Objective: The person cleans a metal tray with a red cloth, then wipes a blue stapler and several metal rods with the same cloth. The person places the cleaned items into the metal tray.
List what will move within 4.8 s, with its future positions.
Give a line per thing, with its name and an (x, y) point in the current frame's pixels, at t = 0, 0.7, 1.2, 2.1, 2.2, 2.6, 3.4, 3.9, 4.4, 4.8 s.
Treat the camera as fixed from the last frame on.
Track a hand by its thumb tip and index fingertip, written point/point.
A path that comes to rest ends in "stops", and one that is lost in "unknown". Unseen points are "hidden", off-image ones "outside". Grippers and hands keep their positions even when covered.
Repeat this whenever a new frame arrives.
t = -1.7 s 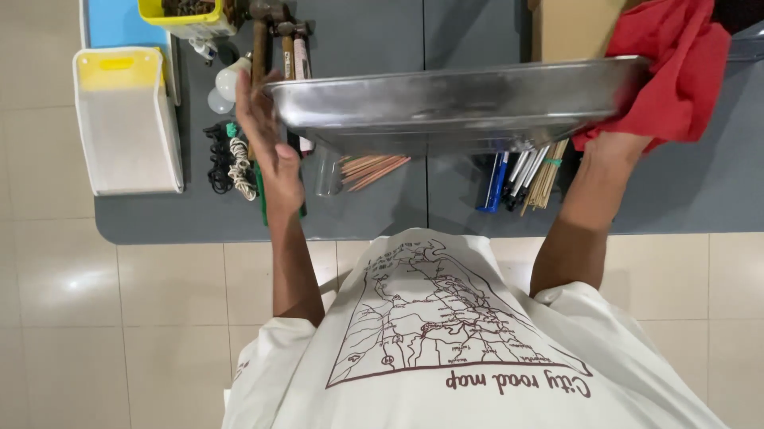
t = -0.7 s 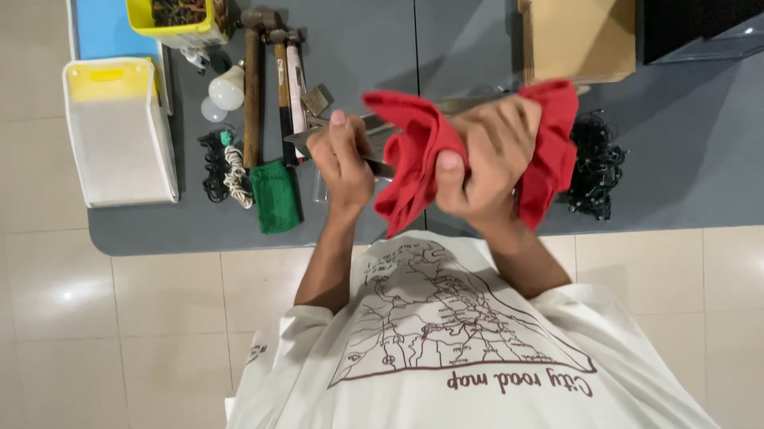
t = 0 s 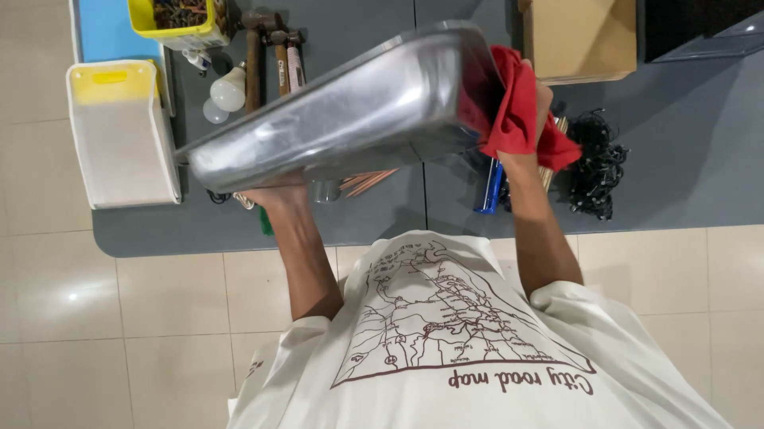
metal tray: (346, 119) (412, 157) (385, 168) (362, 125) (370, 125) (367, 119) (375, 119) (380, 103) (380, 106) (388, 115)
red cloth: (519, 110) (548, 115) (462, 144) (506, 99) (508, 99) (512, 90) (494, 32) (447, 127) (376, 126) (352, 154)
left hand: (220, 162)/(235, 124) (331, 167)/(319, 146) (349, 183)/(320, 189) (222, 194)/(249, 161) (234, 187)/(259, 156) (253, 192)/(277, 160) (274, 190)/(299, 159) (285, 177)/(314, 151) (278, 190)/(311, 158) (292, 198)/(319, 169)
right hand: (505, 76)/(503, 71) (568, 67)/(556, 107) (466, 112)/(462, 125) (509, 79)/(504, 59) (506, 83)/(505, 63) (526, 90)/(517, 80) (447, 54)/outside (413, 160)/(425, 127) (360, 179)/(346, 162) (346, 210)/(327, 189)

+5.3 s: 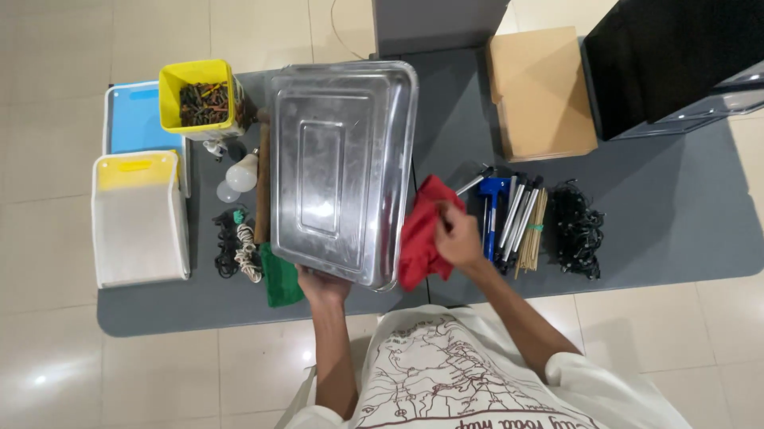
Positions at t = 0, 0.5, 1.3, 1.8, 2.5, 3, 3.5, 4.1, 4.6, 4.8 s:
metal tray: (340, 173) (351, 102) (446, 65) (436, 68) (405, 88) (405, 85) (415, 97) (425, 63) (437, 78) (437, 78)
red cloth: (427, 232) (468, 248) (475, 210) (481, 210) (488, 160) (487, 155) (491, 166) (489, 158) (491, 146) (492, 162)
left hand: (295, 256)/(317, 233) (321, 170)/(301, 162) (452, 129)/(450, 119) (435, 148)/(444, 133) (361, 159)/(373, 154) (343, 154)/(355, 141) (361, 175)/(343, 161) (362, 136)/(351, 126) (380, 159)/(371, 154) (429, 184)/(437, 185)
right hand: (435, 220)/(430, 211) (458, 205)/(460, 193) (442, 203)/(446, 195) (447, 203)/(446, 193) (458, 131)/(442, 114) (449, 123)/(449, 109) (446, 151)/(453, 143) (455, 131)/(456, 106) (482, 110)/(484, 96) (491, 130)/(486, 122)

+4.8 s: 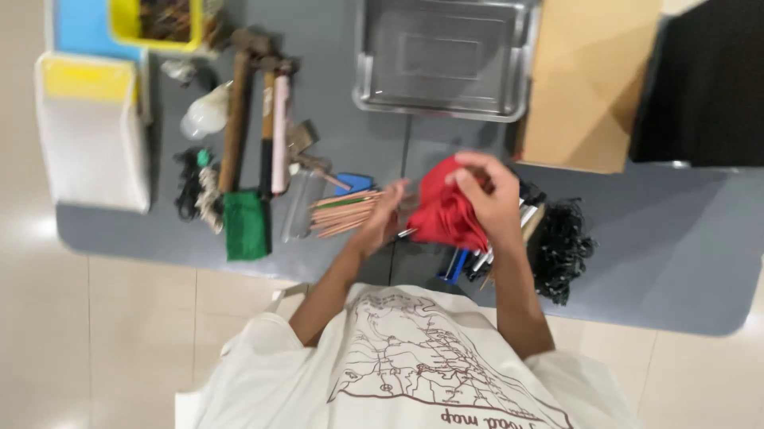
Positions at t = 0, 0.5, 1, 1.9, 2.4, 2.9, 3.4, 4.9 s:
metal tray: (444, 54) (444, 54) (444, 54) (444, 54) (444, 54) (444, 54) (444, 54) (389, 124)
red cloth: (451, 209) (380, 271) (358, 281) (401, 286) (544, 276) (568, 276) (561, 271) (560, 273)
left hand: (398, 186)/(410, 182) (382, 269)/(396, 247) (365, 281)/(355, 254) (365, 261)/(360, 247) (389, 257)/(385, 249) (386, 209)/(382, 200) (390, 136)/(381, 104) (438, 139)/(433, 133)
right hand: (461, 172)/(461, 157) (379, 249)/(381, 230) (354, 306)/(356, 250) (402, 290)/(408, 271) (548, 279)/(556, 265) (568, 274)/(587, 270) (554, 276)/(580, 277) (554, 271)/(578, 277)

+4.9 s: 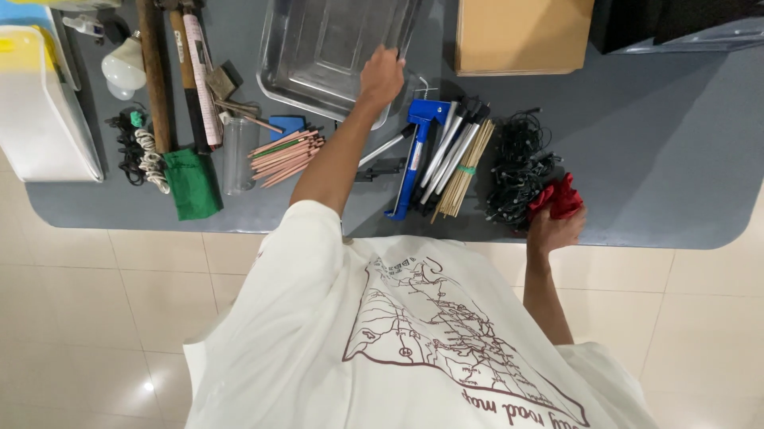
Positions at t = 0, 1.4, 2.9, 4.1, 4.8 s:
metal tray: (337, 50) (371, 27) (347, 63) stops
red cloth: (556, 199) (563, 199) (565, 187) (571, 187) (421, 81)
blue caulking gun: (415, 153) (415, 153) (421, 129) (412, 126) (385, 142)
left hand: (401, 61)/(395, 56) (430, 12)/(423, 10) (425, 144)/(412, 137) (410, 149)/(386, 130) (401, 132)/(402, 120)
right hand: (549, 198)/(576, 201) (557, 197)/(584, 200) (554, 197)/(589, 195) (564, 194)/(596, 191) (407, 94)/(417, 55)

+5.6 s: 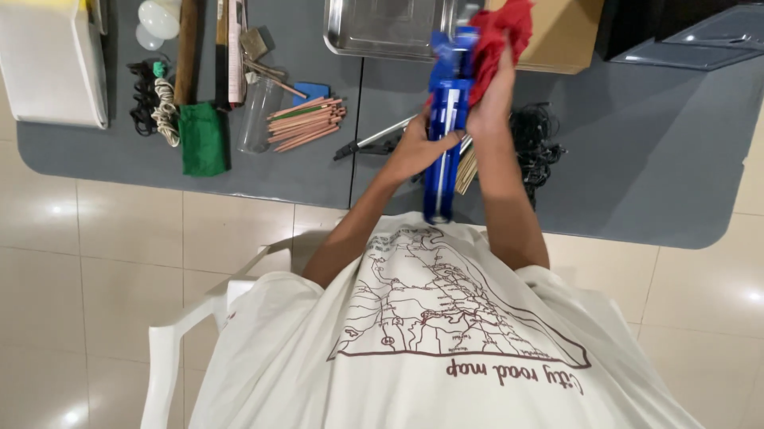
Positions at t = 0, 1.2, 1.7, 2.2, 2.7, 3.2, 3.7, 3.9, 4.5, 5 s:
red cloth: (499, 42) (375, 163) (413, 39) (371, 36) (354, 88) (397, 160) (408, 138) (416, 134) stops
blue caulking gun: (446, 113) (362, 64) (403, 125) (383, 159) (383, 126) (376, 25) outside outside outside outside
left hand: (453, 137)/(442, 114) (335, 69)/(374, 50) (414, 121)/(408, 96) (381, 160)/(387, 140) (387, 145)/(374, 120) (376, 31)/(370, 40) outside outside outside outside
right hand: (503, 48)/(465, 42) (401, 184)/(382, 137) (413, 82)/outside (385, 45)/(411, 23) (376, 97)/(388, 64) (395, 151)/(403, 135) (414, 135)/(420, 127) (422, 130)/(427, 124) stops

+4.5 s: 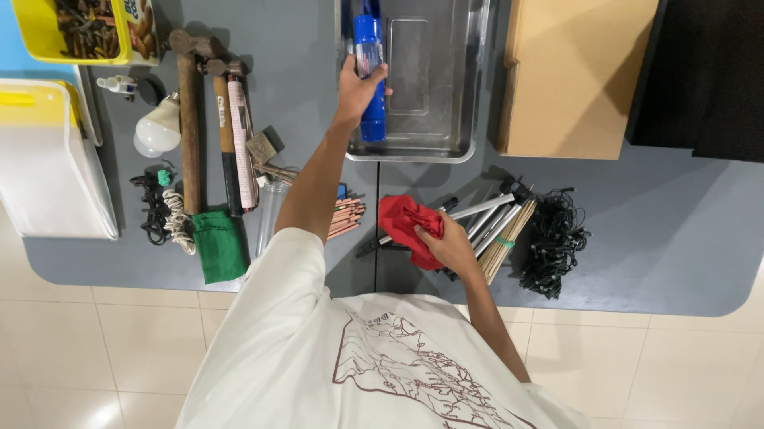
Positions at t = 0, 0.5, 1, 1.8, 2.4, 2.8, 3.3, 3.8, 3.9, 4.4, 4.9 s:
red cloth: (411, 229) (409, 227) (408, 225) (410, 222) (410, 221) (412, 222) (429, 275) (414, 292) (415, 295) (436, 284) (442, 283)
silver rod with black ends: (412, 226) (412, 226) (412, 226) (412, 226) (412, 226) (412, 226) (412, 226) (430, 201) (432, 200) (429, 199) (426, 206)
left hand: (385, 65)/(375, 60) (385, 66)/(354, 45) (382, 65)/(360, 41) (371, 53)/(348, 33) (386, 98)/(354, 57) (387, 100)/(354, 57) (388, 141)/(367, 113) (415, 228)/(409, 208) (419, 227)/(412, 208) (411, 226)/(398, 215) (397, 204)/(379, 186)
right hand: (416, 228)/(428, 214) (415, 227)/(426, 215) (416, 227)/(427, 217) (419, 225)/(432, 211) (417, 224)/(428, 215) (420, 225)/(432, 214) (439, 259)/(434, 248) (417, 282)/(415, 269) (419, 284)/(418, 271) (437, 274)/(438, 259) (442, 270)/(442, 257)

